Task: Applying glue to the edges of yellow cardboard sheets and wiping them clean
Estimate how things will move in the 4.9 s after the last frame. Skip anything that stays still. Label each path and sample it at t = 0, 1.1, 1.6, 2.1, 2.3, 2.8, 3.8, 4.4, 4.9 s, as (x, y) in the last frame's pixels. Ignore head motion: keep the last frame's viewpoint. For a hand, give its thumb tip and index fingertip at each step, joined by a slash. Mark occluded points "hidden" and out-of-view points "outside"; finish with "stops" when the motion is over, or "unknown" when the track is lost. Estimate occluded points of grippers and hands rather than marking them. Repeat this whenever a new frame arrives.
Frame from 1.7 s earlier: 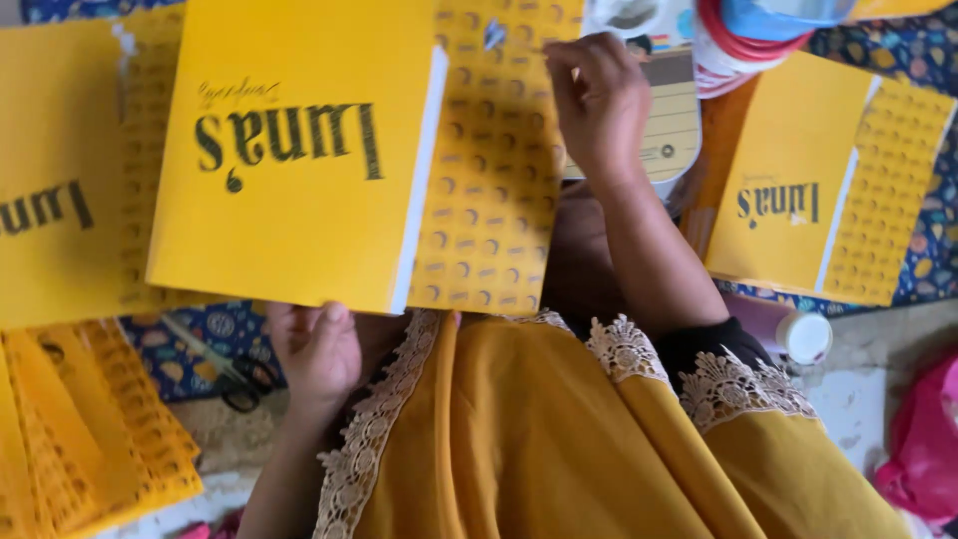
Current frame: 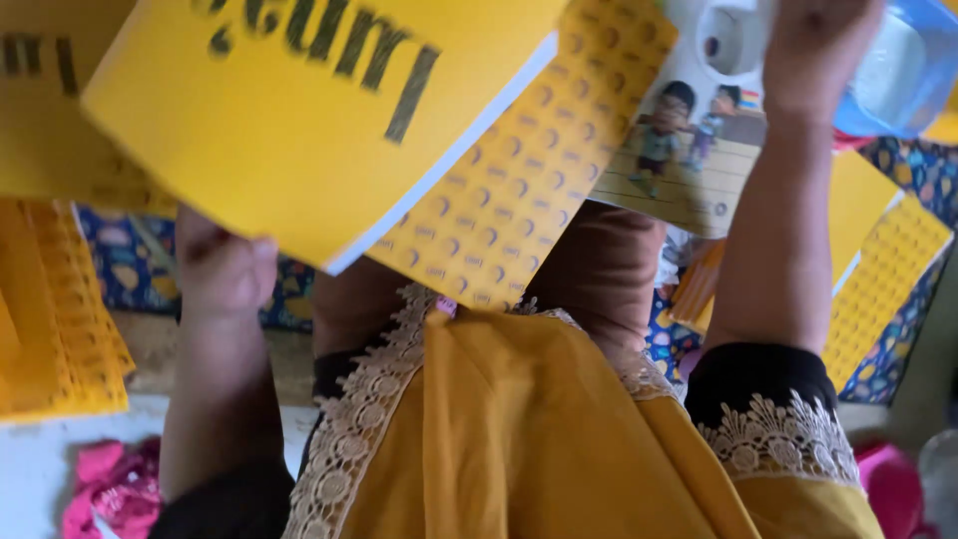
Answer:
yellow Luna's printed cardboard sheet: (382, 105) (388, 108) (393, 96) (393, 117) (389, 127) (400, 92) (400, 125) (394, 127) (392, 122)
crumpled white tissue: hidden (300, 230) (324, 217) (397, 121) (398, 87) (331, 208) (395, 91) (432, 84) (469, 14)
left hand: (268, 245)/(247, 195) (297, 187)/(289, 151) (296, 189)/(294, 159) (300, 187)/(298, 160) (301, 187)/(296, 169) (301, 187)/(294, 169) (306, 189)/(298, 174) (300, 191)/(296, 160) (299, 191)/(293, 164)
right hand: outside/(831, 9) (305, 220)/(277, 216) (338, 199)/(322, 204) (408, 111)/(398, 108) (404, 80)/(398, 68) (326, 194)/(325, 196) (395, 92)/(402, 81) (422, 68)/(408, 67) outside

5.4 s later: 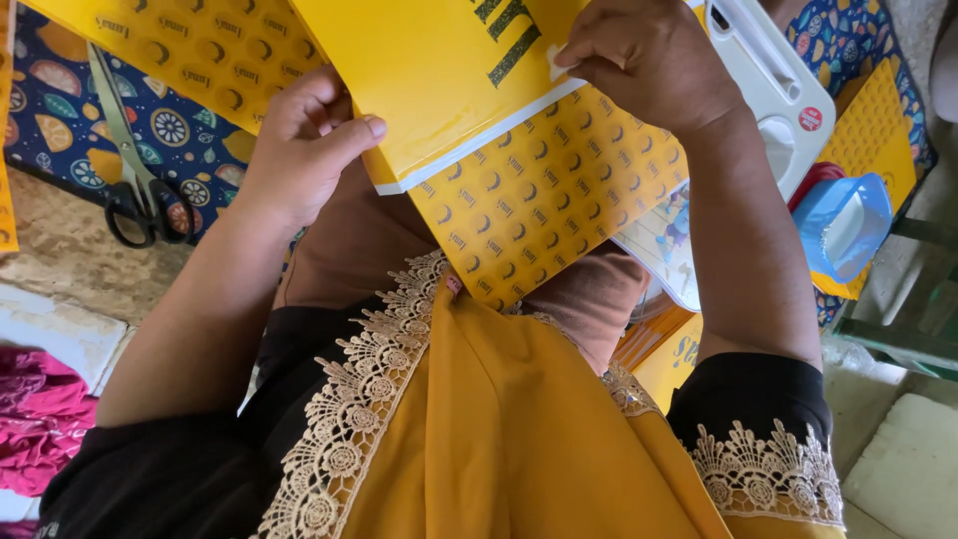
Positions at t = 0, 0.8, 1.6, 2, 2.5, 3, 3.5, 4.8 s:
yellow Luna's printed cardboard sheet: (506, 102) (504, 98) (522, 75) (524, 70) (511, 91) (507, 93) (503, 89) (538, 93)
crumpled white tissue: (560, 60) (571, 62) (367, 174) (410, 146) (470, 102) (624, 53) (843, 168) (758, 181)
left hand: (384, 124)/(388, 99) (386, 122)/(391, 92) (388, 122)/(391, 91) (382, 120)/(389, 86) (383, 122)/(387, 89) (377, 120)/(382, 94) (372, 125)/(370, 105) (394, 126)/(372, 129)
right hand: (565, 60)/(557, 62) (579, 66)/(568, 22) (363, 169)/(373, 183) (409, 132)/(403, 149) (474, 80)/(452, 120) (635, 39)/(624, 36) (823, 171)/(865, 173) (700, 249)/(775, 208)

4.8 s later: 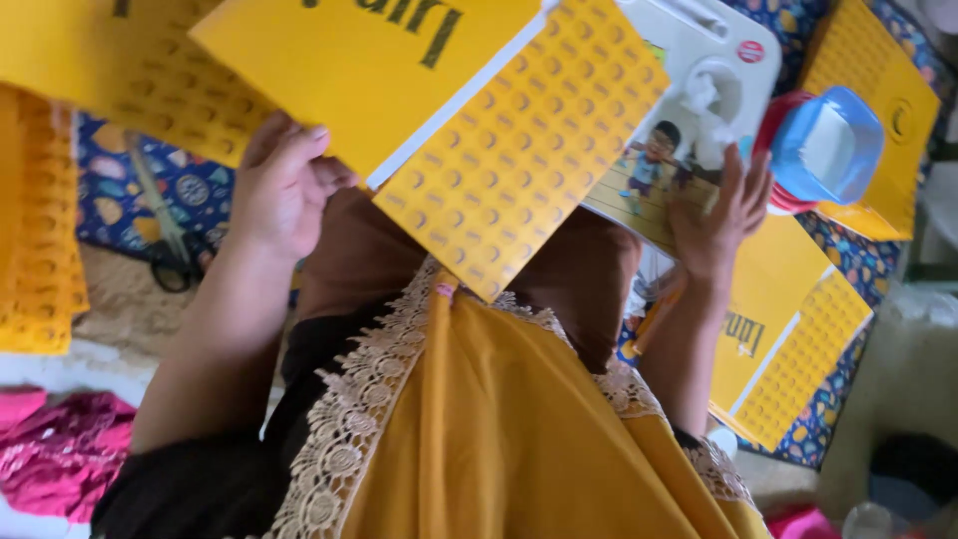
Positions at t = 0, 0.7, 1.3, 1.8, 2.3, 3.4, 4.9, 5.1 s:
yellow Luna's printed cardboard sheet: (442, 82) (421, 88) (434, 113) (458, 122) (442, 87) (484, 39) (516, 36) (517, 37)
left hand: (327, 134)/(309, 139) (326, 147)/(315, 149) (387, 199)/(383, 191) (407, 219)/(396, 216) (365, 160)/(365, 137) (364, 25)/(388, 12) (426, 138)/(400, 13) (427, 137)/(401, 15)
right hand: (674, 207)/(731, 148) (405, 190)/(404, 165) (459, 256)/(465, 242) (465, 243)/(471, 238) (427, 176)/(429, 175) (464, 85)/(459, 64) (524, 92)/(530, 72) (525, 94)/(531, 76)

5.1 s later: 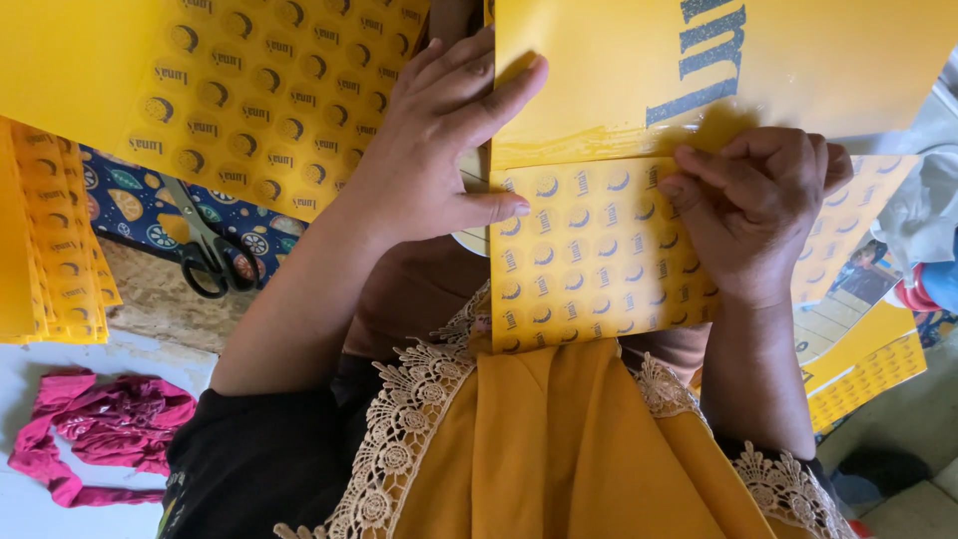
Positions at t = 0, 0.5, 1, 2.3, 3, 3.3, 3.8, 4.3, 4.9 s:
yellow Luna's printed cardboard sheet: (689, 112) (696, 121) (690, 119) (689, 133) (677, 140) (675, 141) (680, 144) (681, 147) (698, 144)
left hand: (523, 211)/(531, 71) (521, 202)/(526, 65) (525, 192)/(524, 68) (522, 181)/(539, 50) (515, 205)/(538, 60) (513, 208)/(536, 57) (510, 202)/(527, 35) (511, 194)/(525, 32) (532, 193)/(530, 38)
right hand: (665, 170)/(684, 154) (657, 167)/(679, 146) (730, 163)/(748, 152) (732, 186)/(766, 147) (734, 208)/(767, 169) (736, 209)/(767, 170) (736, 207)/(765, 169) (733, 203)/(763, 169) (714, 212)/(763, 171)

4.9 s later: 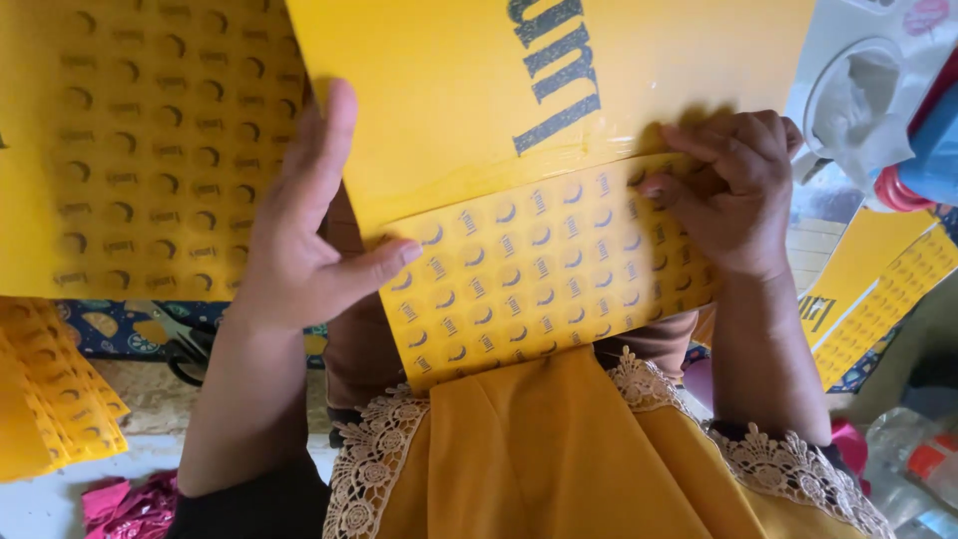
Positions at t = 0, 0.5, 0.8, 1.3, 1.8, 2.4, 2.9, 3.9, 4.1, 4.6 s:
yellow Luna's printed cardboard sheet: (576, 135) (566, 141) (559, 136) (554, 135) (549, 140) (562, 137) (574, 131) (561, 141) (556, 137) (561, 153)
left hand: (417, 236)/(343, 103) (405, 226)/(330, 104) (405, 223)/(338, 107) (408, 217)/(333, 91) (409, 220)/(345, 109) (422, 221)/(352, 101) (427, 221)/(352, 102) (413, 212)/(346, 95) (425, 193)/(455, 149) (414, 245)/(581, 189)
right hand: (637, 185)/(669, 133) (637, 177)/(673, 153) (638, 169)/(675, 160) (646, 160)/(662, 144) (652, 155)/(666, 146) (661, 158)/(676, 147) (664, 158)/(679, 141) (649, 162)/(662, 150) (644, 166)/(659, 156) (651, 167)/(664, 161)

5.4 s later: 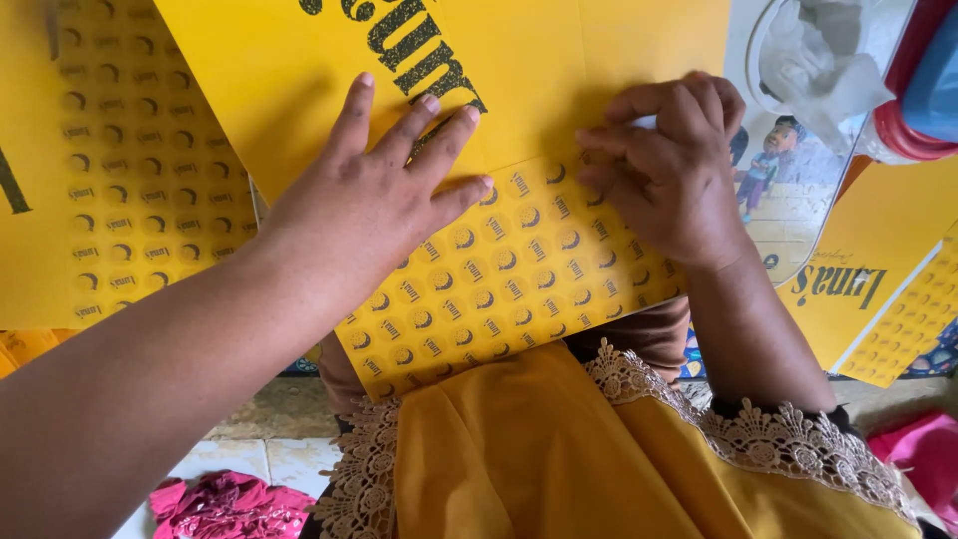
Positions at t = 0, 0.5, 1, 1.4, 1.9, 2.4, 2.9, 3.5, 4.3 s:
yellow Luna's printed cardboard sheet: (479, 142) (473, 146) (471, 139) (468, 134) (468, 139) (466, 134) (460, 139) (449, 138) (429, 150)
left hand: (357, 233)/(487, 170) (364, 236)/(489, 173) (521, 218)/(497, 123) (514, 207)/(522, 108) (514, 205)/(525, 125) (440, 216)/(409, 137) (423, 224)/(397, 154) (344, 264)/(277, 151) (324, 243)/(271, 164)
right hand: (581, 157)/(583, 133) (535, 265)/(534, 226) (497, 276)/(514, 203) (516, 269)/(534, 189) (519, 253)/(534, 187) (515, 262)/(518, 187) (432, 292)/(425, 213) (418, 284)/(402, 222) (345, 333)/(330, 251)

